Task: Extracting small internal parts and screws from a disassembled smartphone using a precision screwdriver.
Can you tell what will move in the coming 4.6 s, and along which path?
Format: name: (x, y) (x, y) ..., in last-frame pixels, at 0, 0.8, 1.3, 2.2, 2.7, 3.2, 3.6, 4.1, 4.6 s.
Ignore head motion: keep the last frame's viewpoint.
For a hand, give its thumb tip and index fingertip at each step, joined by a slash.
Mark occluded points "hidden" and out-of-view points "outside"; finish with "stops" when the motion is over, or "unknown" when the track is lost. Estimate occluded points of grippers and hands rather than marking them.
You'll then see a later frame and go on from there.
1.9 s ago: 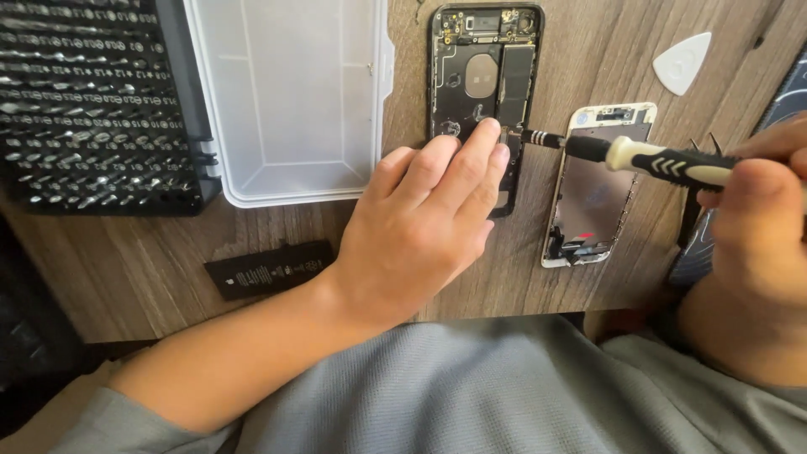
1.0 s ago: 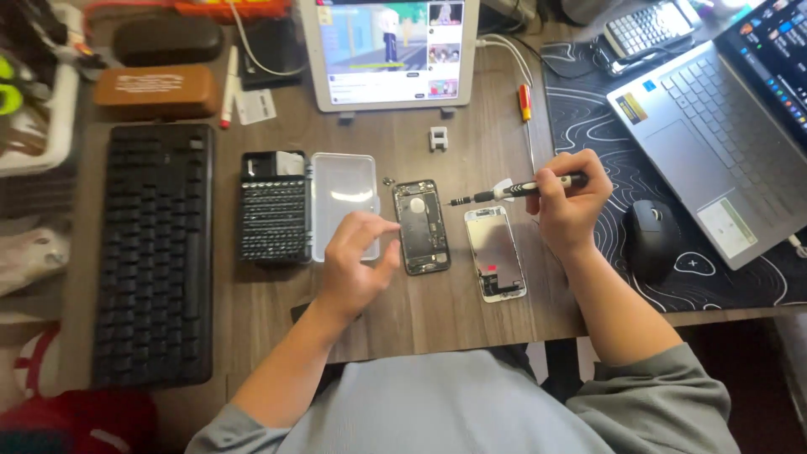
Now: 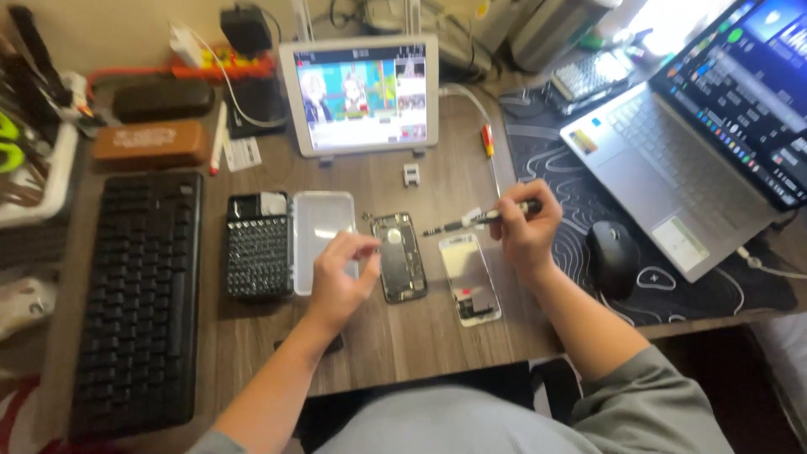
black and white precision screwdriver: (484, 218) (472, 218) (469, 220) (466, 224) (463, 235) (462, 236) (463, 234) (468, 224) (426, 212)
left hand: (376, 255)/(381, 251) (399, 247)/(414, 245) (403, 250)/(411, 248) (404, 251)/(406, 251) (399, 249)/(401, 251) (397, 251)/(400, 253) (397, 251)/(402, 247) (403, 260)/(401, 241) (406, 252)/(402, 227)
right hand: (500, 199)/(509, 211) (486, 196)/(497, 205) (483, 199)/(494, 208) (479, 203)/(491, 211) (476, 228)/(493, 225) (476, 229)/(493, 225) (480, 227)/(496, 225) (477, 208)/(488, 210) (423, 206)/(428, 209)

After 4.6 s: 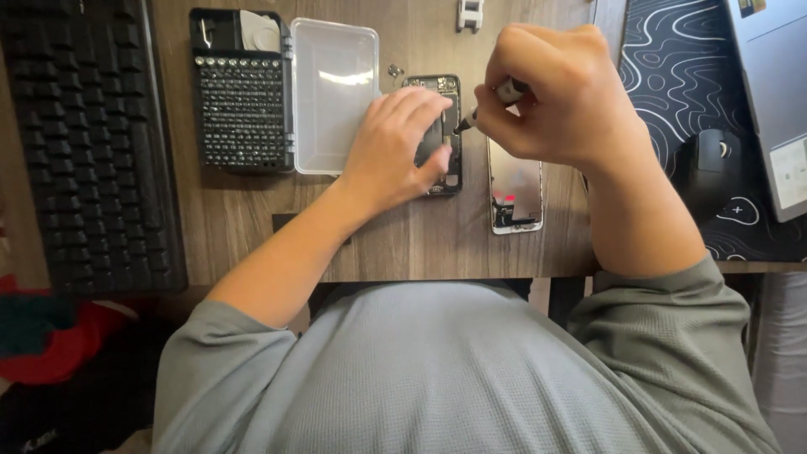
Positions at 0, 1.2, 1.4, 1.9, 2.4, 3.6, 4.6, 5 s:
black and white precision screwdriver: (502, 97) (488, 110) (485, 109) (484, 109) (485, 110) (580, 80) (586, 91) (596, 91)
left hand: (451, 145)/(450, 106) (462, 116)/(460, 88) (463, 115)/(458, 87) (460, 117)/(458, 87) (462, 117)/(458, 86) (450, 111)/(458, 108) (460, 115)/(461, 121) (460, 116)/(461, 121)
right hand: (498, 85)/(508, 95) (484, 99)/(488, 106) (484, 99)/(487, 104) (484, 100)/(486, 106) (483, 99)/(485, 106) (600, 38)/(626, 59) (613, 39)/(643, 60) (624, 45)/(644, 78)

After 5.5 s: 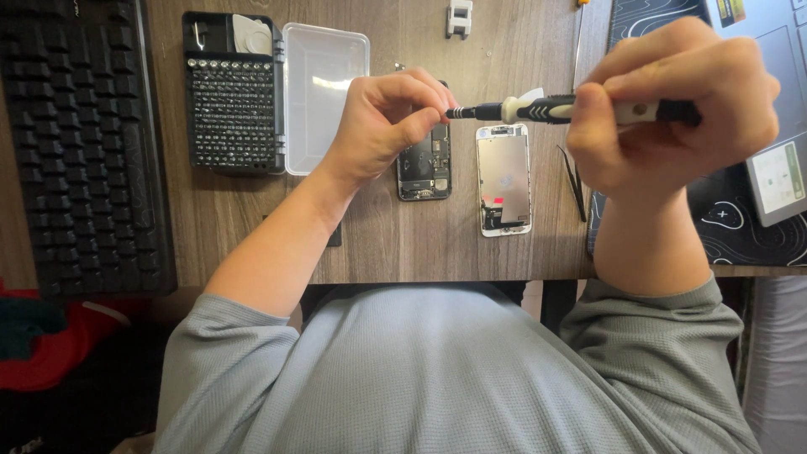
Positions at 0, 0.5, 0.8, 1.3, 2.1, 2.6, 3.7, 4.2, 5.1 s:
black and white precision screwdriver: (561, 110) (557, 118) (560, 116) (526, 105) (485, 107) (483, 106) (478, 108) stops
left hand: (443, 114)/(441, 120) (444, 111)/(440, 118) (441, 113)/(446, 114) (428, 150)/(436, 123) (422, 174)/(440, 133) (422, 172)/(439, 132) stops
right hand: (584, 73)/(606, 106) (574, 82)/(600, 121) (581, 79)/(607, 119) (519, 78)/(538, 105) (474, 94)/(492, 107) (470, 92)/(489, 107) (466, 94)/(484, 107) stops

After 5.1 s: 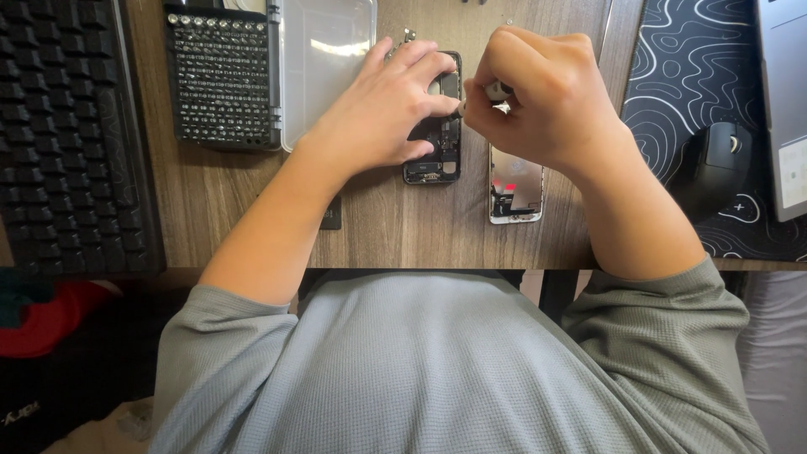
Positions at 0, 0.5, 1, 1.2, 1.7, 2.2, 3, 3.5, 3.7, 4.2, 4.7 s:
right hand: (485, 74)/(503, 89) (476, 74)/(505, 85) (484, 94)/(477, 85) (484, 86)/(479, 84) stops

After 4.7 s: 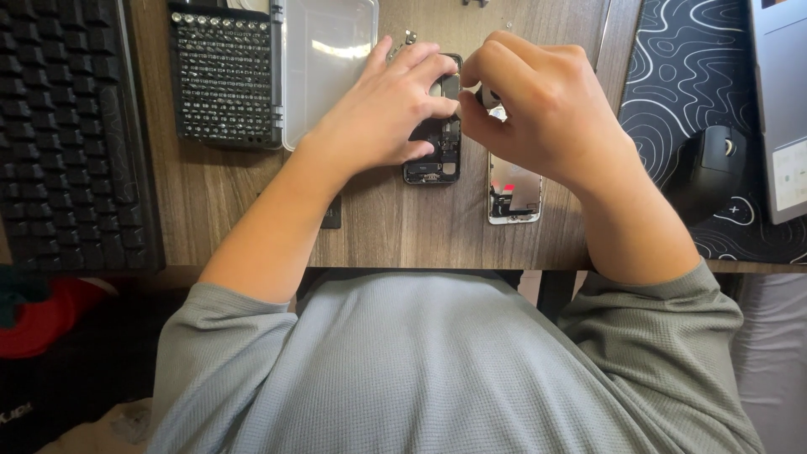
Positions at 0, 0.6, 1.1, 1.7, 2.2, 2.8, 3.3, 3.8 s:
black and white precision screwdriver: (488, 97) (487, 98) (487, 101) (471, 106) hidden hidden hidden (519, 98)
right hand: (483, 83)/(480, 88) (485, 83)/(480, 89) (483, 76)/(493, 95) (476, 107)/(467, 94) (452, 68)/(468, 86) (456, 72)/(472, 89) (466, 100)/(490, 102) (518, 77)/(545, 103)

